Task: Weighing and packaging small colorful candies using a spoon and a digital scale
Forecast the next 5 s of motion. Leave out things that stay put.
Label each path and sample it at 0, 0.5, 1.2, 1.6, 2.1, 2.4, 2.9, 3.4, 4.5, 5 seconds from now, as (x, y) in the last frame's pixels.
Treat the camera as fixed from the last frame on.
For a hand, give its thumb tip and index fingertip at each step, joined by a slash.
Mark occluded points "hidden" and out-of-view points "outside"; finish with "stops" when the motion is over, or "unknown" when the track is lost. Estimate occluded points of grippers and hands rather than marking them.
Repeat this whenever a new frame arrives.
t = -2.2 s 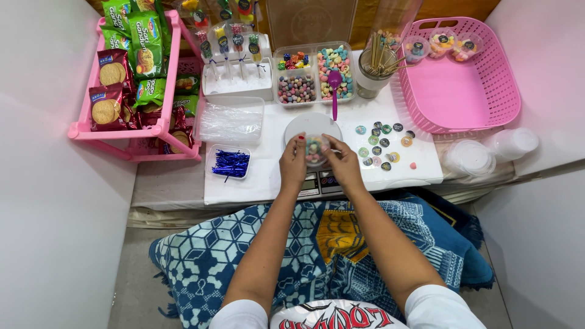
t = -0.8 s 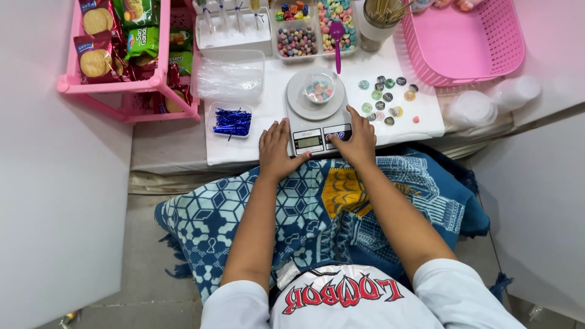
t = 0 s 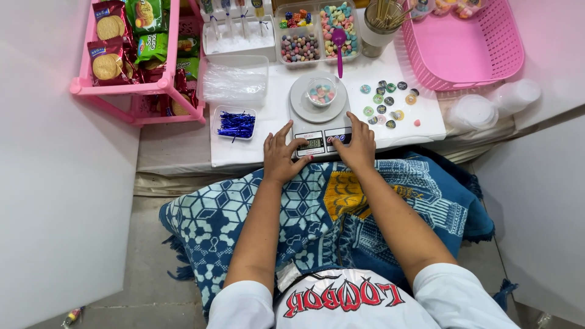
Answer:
dark round label sticker: (390, 124) (390, 124) (390, 124) (390, 124) (390, 124) (390, 124) (390, 125) (391, 121) (315, 89) (313, 91)
left hand: (313, 158)/(307, 144) (316, 160)/(309, 143) (317, 160)/(309, 138) (316, 156)/(304, 127) (313, 153)/(301, 125) stops
right hand: (333, 139)/(348, 112) (334, 137)/(348, 111) (330, 138)/(348, 112) (330, 137)/(347, 110) (409, 117)/(409, 108) (397, 127)/(393, 120) (393, 130)/(393, 125) (392, 122)/(393, 118) (322, 88)/(310, 80) (322, 89)/(318, 86)

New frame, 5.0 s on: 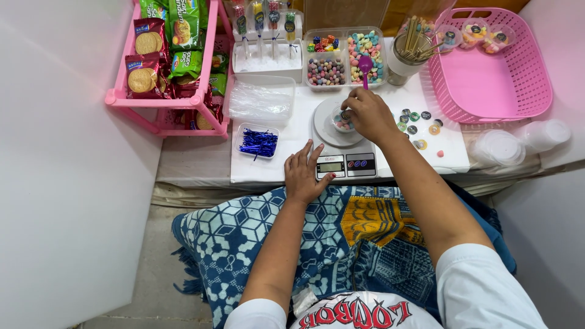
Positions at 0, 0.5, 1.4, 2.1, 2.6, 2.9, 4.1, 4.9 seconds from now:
left hand: (336, 174)/(323, 145) (336, 174)/(323, 146) (332, 162)/(317, 137) (350, 131)/(338, 121) (332, 147)/(321, 129) (346, 139)/(338, 120) stops
right hand: (349, 111)/(346, 108) (363, 113)/(348, 112) (372, 116)/(355, 116) (368, 118)/(352, 117) (364, 119)/(352, 118) (363, 119)/(350, 117) (366, 122)/(349, 124) (366, 123)/(352, 122)

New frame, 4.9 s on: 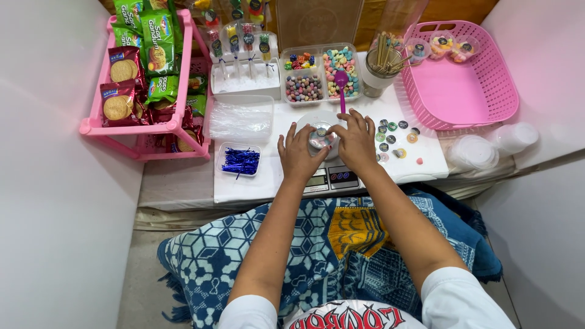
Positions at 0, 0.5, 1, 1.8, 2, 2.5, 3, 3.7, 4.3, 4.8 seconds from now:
left hand: (328, 149)/(316, 133) (327, 150)/(311, 122) (328, 149)/(315, 128) (328, 149)/(314, 126) (329, 149)/(317, 127) (328, 149)/(318, 135) (328, 147)/(314, 124) (299, 166)/(286, 143) (318, 142)/(311, 135) (321, 144)/(317, 134)
right hand: (345, 135)/(331, 136) (347, 137)/(328, 130) (348, 140)/(330, 135) (347, 142)/(328, 136) (347, 144)/(328, 137) (349, 146)/(328, 135) (344, 144)/(324, 127) (345, 140)/(342, 135) (327, 139)/(333, 129) (330, 137)/(336, 133)

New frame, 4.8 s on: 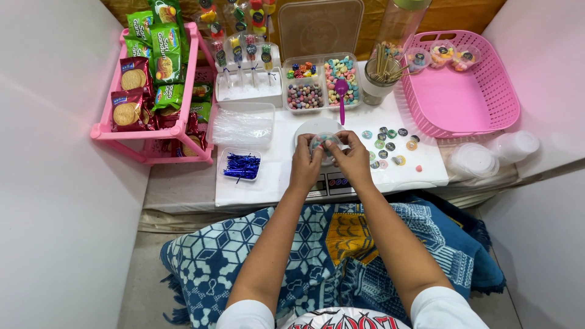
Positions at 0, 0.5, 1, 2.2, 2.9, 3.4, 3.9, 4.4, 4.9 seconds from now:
clear lidded cup full of pastel candies: (324, 147) (327, 153) (323, 152) (442, 86) (419, 75) (417, 80) stops
dark round label sticker: (324, 144) (328, 150) (323, 150) (444, 86) (420, 72) (419, 78) stops
small clear plastic cup with lid: (526, 143) (526, 143) (526, 143) (526, 143) (526, 143) (526, 143) (528, 127) (357, 130) (321, 148)
left hand: (320, 148)/(316, 139) (320, 150)/(317, 140) (312, 145)/(309, 136) (294, 159)/(285, 148) (295, 160)/(286, 148) (298, 158)/(289, 150) (296, 160)/(287, 150) (309, 175)/(282, 148) (307, 172)/(294, 149)
right hand: (328, 142)/(334, 137) (339, 144)/(333, 142) (332, 155)/(332, 142) (453, 97)/(456, 89) (430, 83)/(436, 80) (498, 137)/(518, 124) (512, 131)/(544, 114) (352, 146)/(360, 116) (317, 161)/(331, 152)

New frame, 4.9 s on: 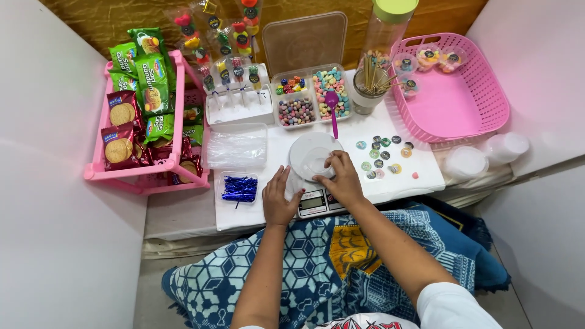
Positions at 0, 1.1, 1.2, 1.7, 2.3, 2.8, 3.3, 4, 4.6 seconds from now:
purple plastic spoon: (333, 111) (334, 105) (340, 104) (358, 110) (354, 116) (356, 115) (346, 140) (325, 151) (332, 151)
right hand: (314, 178)/(327, 168) (337, 127)/(334, 123) (341, 118)/(340, 111) (360, 108)/(360, 107) (367, 118)/(364, 117) (373, 122)/(369, 119) (371, 140)/(365, 139) (326, 147)/(325, 148) (339, 148)/(334, 151)

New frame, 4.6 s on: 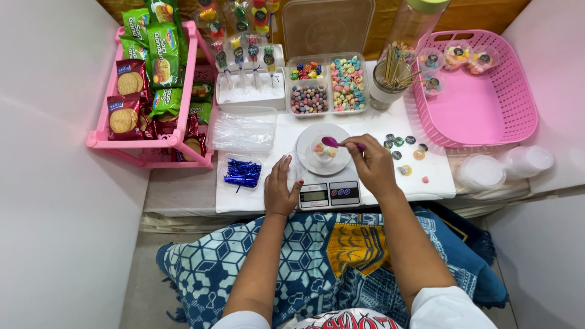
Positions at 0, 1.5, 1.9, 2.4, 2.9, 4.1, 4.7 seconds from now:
purple plastic spoon: (341, 144) (338, 146) (342, 150) (340, 146) (342, 147) (363, 104) (363, 105)
right hand: (348, 142)/(343, 145) (344, 143)/(339, 147) (346, 146)/(343, 149) (344, 146)/(341, 146) (340, 148)/(341, 148) (376, 102)/(370, 102) (376, 106)/(371, 105)

